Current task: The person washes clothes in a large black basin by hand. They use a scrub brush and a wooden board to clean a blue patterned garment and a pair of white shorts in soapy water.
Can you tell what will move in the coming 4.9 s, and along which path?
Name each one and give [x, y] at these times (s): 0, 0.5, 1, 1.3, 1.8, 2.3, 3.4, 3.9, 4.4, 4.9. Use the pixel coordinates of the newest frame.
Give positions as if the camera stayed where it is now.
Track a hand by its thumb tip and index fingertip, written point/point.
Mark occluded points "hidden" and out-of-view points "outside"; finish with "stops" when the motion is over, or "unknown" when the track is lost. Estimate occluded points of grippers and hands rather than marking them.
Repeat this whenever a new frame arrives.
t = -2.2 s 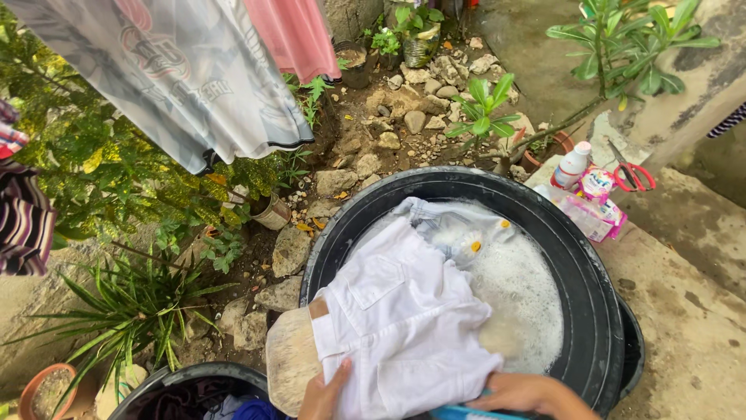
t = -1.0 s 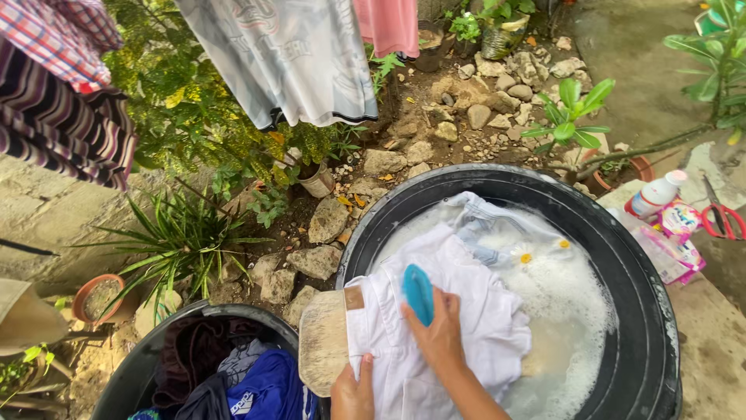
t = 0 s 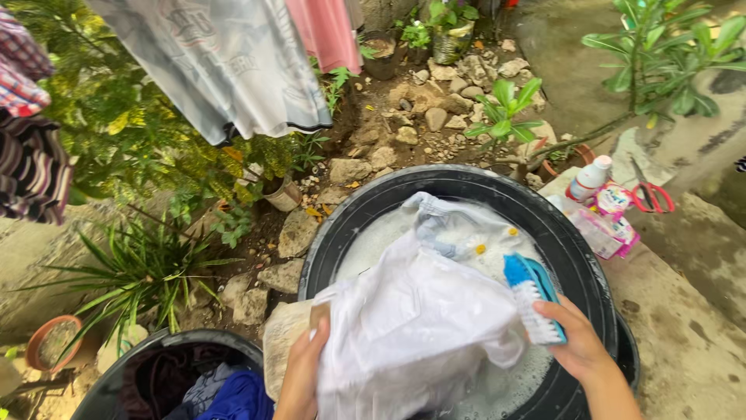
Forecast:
white shorts: [410, 327] [427, 345] [425, 344] [429, 343] [427, 344] [425, 347] [422, 335] [431, 338] stops
blue scrub brush: [534, 299] [511, 286] [416, 297] [416, 312] [415, 307] [426, 319] [440, 286] [437, 295] [411, 317] [422, 302]
left hand: [323, 326]/[339, 323] [356, 340]/[359, 338] [352, 332]/[350, 334] [356, 335]/[354, 340] [362, 334]/[359, 345] [362, 338]/[358, 344] [364, 333]/[357, 340] [369, 333]/[363, 340] stops
right hand: [541, 304]/[529, 293] [499, 302]/[527, 272] [409, 314]/[425, 288] [410, 328]/[428, 297] [403, 319]/[428, 300] [416, 333]/[438, 307] [427, 294]/[450, 277] [424, 308]/[448, 291] [412, 312]/[433, 291] [410, 314]/[433, 294]

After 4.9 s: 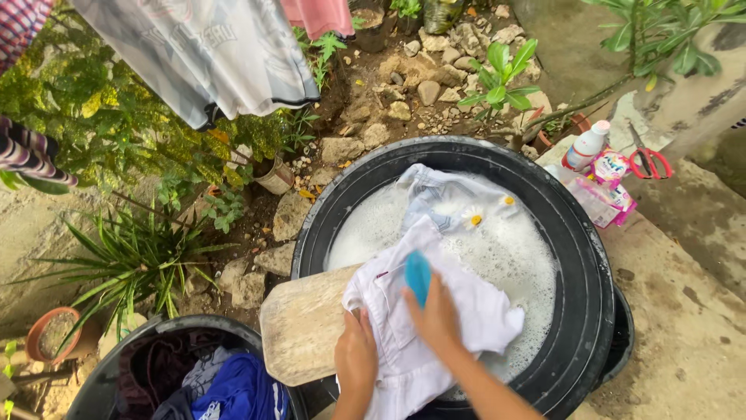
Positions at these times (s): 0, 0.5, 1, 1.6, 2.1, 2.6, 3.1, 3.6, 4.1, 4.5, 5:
white shorts: [425, 317] [426, 320] [359, 307] [357, 319] [363, 322] [371, 315] [372, 311] [383, 299] [372, 296] [368, 292] [357, 299]
blue scrub brush: [417, 279] [424, 313] [507, 260] [389, 291] [414, 281] [413, 307] [441, 320] [494, 264] [402, 235] [390, 257] [388, 267]
left hand: [365, 315]/[359, 323] [366, 313]/[359, 318] [259, 302]/[268, 292] [301, 369]/[287, 347] [308, 369]/[266, 339] [388, 261]/[360, 234] [360, 237]/[356, 242] [379, 299]/[363, 264] [373, 291]/[365, 261] [366, 294]/[357, 262] [360, 295]/[352, 262]
right hand: [405, 292]/[428, 271] [418, 333]/[437, 297] [493, 272]/[527, 254] [390, 314]/[391, 274] [403, 297]/[421, 263] [404, 324]/[431, 295] [431, 337]/[447, 307] [480, 259]/[500, 253] [393, 257]/[407, 227] [380, 269]/[401, 242] [380, 272]/[402, 249]

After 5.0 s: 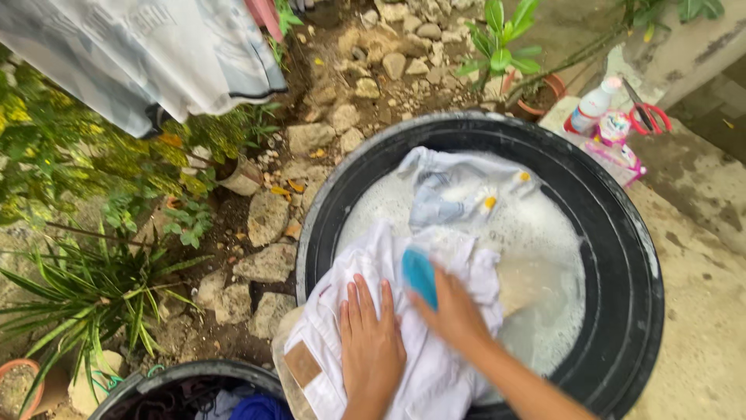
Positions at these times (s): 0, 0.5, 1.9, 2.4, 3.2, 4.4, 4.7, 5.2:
blue scrub brush: [420, 278] [426, 282] [427, 291] [424, 319] [439, 280] [441, 250] [432, 279] [430, 257]
left hand: [398, 320]/[382, 283] [385, 331]/[380, 282] [389, 326]/[380, 282] [393, 328]/[383, 285] [392, 326]/[388, 283] [386, 329]/[384, 283] stops
right hand: [413, 285]/[431, 254] [413, 305]/[432, 270] [416, 314]/[439, 278] [417, 339]/[432, 294] [431, 298]/[447, 267] [431, 266]/[456, 248] [423, 294]/[447, 267] [417, 269]/[444, 246]

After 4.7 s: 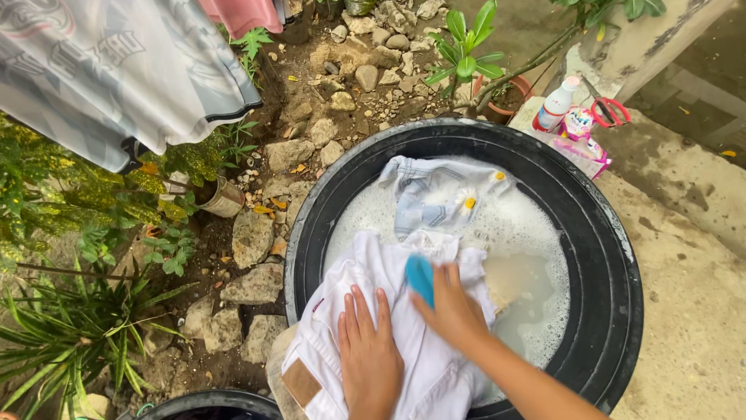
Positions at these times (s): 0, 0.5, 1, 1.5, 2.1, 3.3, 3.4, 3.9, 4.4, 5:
blue scrub brush: [421, 282] [417, 262] [416, 325] [416, 320] [420, 269] [422, 259] [417, 318] [415, 326] [424, 307] [440, 255]
left hand: [382, 335]/[376, 289] [382, 338]/[378, 292] [389, 336]/[379, 291] [387, 341]/[377, 293] [387, 334]/[381, 292] [387, 337]/[383, 290] [391, 335]/[383, 289] stops
right hand: [414, 298]/[434, 269] [406, 275]/[430, 249] [405, 343]/[428, 301] [407, 329]/[421, 288] [409, 281]/[436, 258] [410, 265]/[439, 247] [404, 319]/[431, 288] [407, 332]/[427, 295] [416, 314]/[434, 288] [427, 255]/[450, 237]

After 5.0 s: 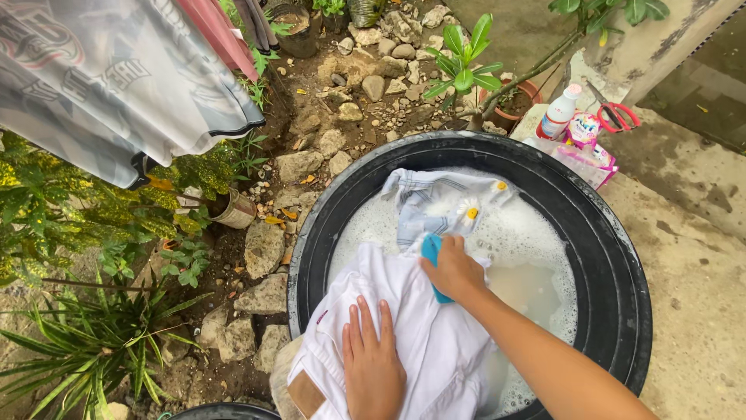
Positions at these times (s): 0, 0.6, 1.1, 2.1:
blue scrub brush: [434, 264] [522, 252] [421, 311] [421, 331]
right hand: [420, 264]/[444, 246] [507, 264]/[536, 242] [419, 332]/[421, 284] [415, 339]/[432, 300]

